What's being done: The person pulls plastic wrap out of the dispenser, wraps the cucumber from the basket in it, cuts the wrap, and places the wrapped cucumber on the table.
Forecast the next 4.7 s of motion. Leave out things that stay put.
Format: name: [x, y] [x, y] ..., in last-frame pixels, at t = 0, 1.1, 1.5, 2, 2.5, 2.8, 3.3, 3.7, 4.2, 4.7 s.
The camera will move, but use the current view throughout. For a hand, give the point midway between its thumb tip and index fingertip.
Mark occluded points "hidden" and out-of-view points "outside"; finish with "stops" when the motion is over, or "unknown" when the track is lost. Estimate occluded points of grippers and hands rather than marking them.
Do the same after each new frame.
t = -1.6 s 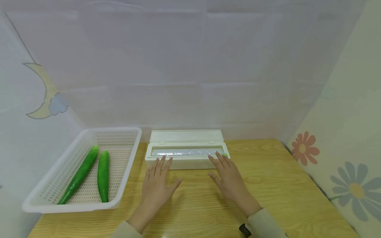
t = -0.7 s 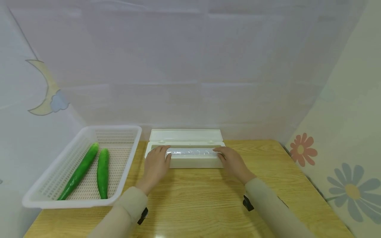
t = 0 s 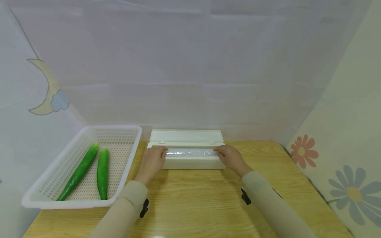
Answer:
left hand: [170, 152] [171, 156] [172, 156] [173, 157] [171, 151] [172, 148] [170, 150] [163, 150] [159, 146] [159, 143]
right hand: [219, 153] [218, 153] [219, 150] [219, 147] [219, 145] [217, 148] [220, 145] [220, 143] stops

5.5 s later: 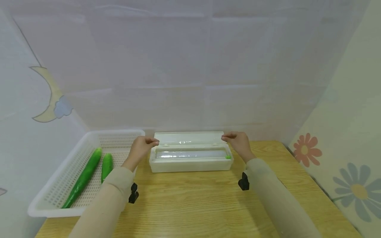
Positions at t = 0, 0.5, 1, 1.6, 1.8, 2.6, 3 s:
clear plastic wrap: [190, 147] [190, 145] [191, 144] [191, 142] [190, 142] [191, 139] [192, 138]
left hand: [162, 143] [160, 139] [161, 135] [160, 131] [160, 130] [159, 124] [160, 121]
right hand: [227, 139] [228, 136] [229, 135] [229, 132] [229, 131] [231, 125] [232, 122]

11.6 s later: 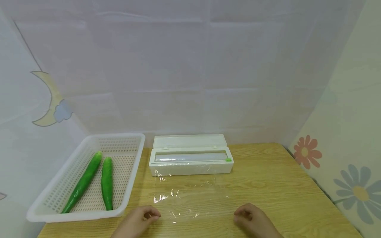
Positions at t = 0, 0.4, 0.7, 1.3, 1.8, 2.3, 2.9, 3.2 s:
left hand: [164, 221] [164, 227] [165, 225] [171, 222] [173, 205] [157, 175] [138, 167] [133, 158]
right hand: [240, 219] [238, 223] [239, 223] [238, 213] [232, 207] [233, 206] [241, 201] [243, 201]

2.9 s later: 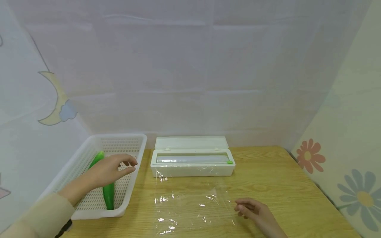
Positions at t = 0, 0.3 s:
left hand: [139, 167] [134, 158]

